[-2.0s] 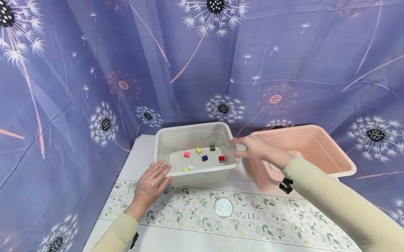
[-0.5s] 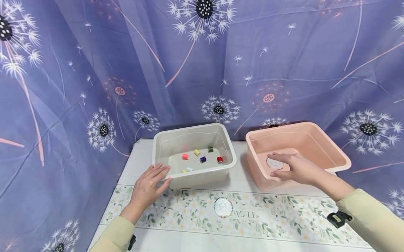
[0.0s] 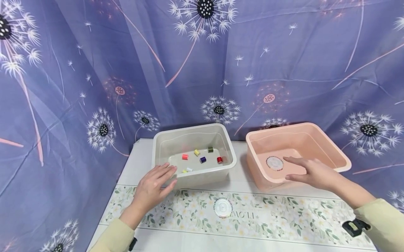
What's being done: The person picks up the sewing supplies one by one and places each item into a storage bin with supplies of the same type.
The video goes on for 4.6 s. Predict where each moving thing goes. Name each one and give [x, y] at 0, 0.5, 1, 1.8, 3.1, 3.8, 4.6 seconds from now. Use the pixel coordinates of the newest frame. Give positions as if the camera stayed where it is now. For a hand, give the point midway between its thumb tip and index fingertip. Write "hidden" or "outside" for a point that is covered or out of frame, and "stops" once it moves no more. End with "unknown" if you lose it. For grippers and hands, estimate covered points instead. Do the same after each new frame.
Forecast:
left hand: [179, 175] [194, 186] [204, 200] [209, 207] [214, 208] [218, 208] [222, 208]
right hand: [287, 168] [301, 168] [311, 168] [320, 171] stops

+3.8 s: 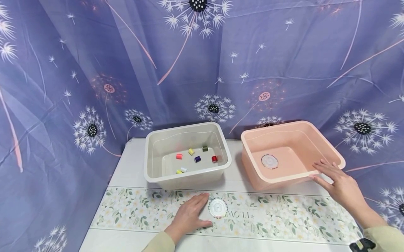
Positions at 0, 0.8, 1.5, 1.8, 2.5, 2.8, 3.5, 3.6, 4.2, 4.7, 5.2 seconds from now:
left hand: [213, 209] [217, 208] [220, 207] [220, 206] [220, 205] [221, 205] [222, 206] [222, 205] [221, 205] stops

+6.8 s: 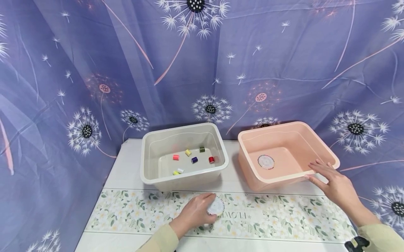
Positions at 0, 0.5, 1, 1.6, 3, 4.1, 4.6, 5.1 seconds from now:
round white wheel of sewing pins: [215, 206] [222, 198] [227, 188] [235, 174] [259, 151] [274, 153] stops
left hand: [218, 205] [224, 197] [229, 186] [237, 172] [262, 150] [277, 152] [275, 155] [274, 156]

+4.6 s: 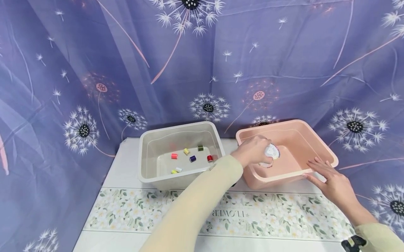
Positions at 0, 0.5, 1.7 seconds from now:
round white wheel of sewing pins: [270, 152] [271, 151] [254, 166]

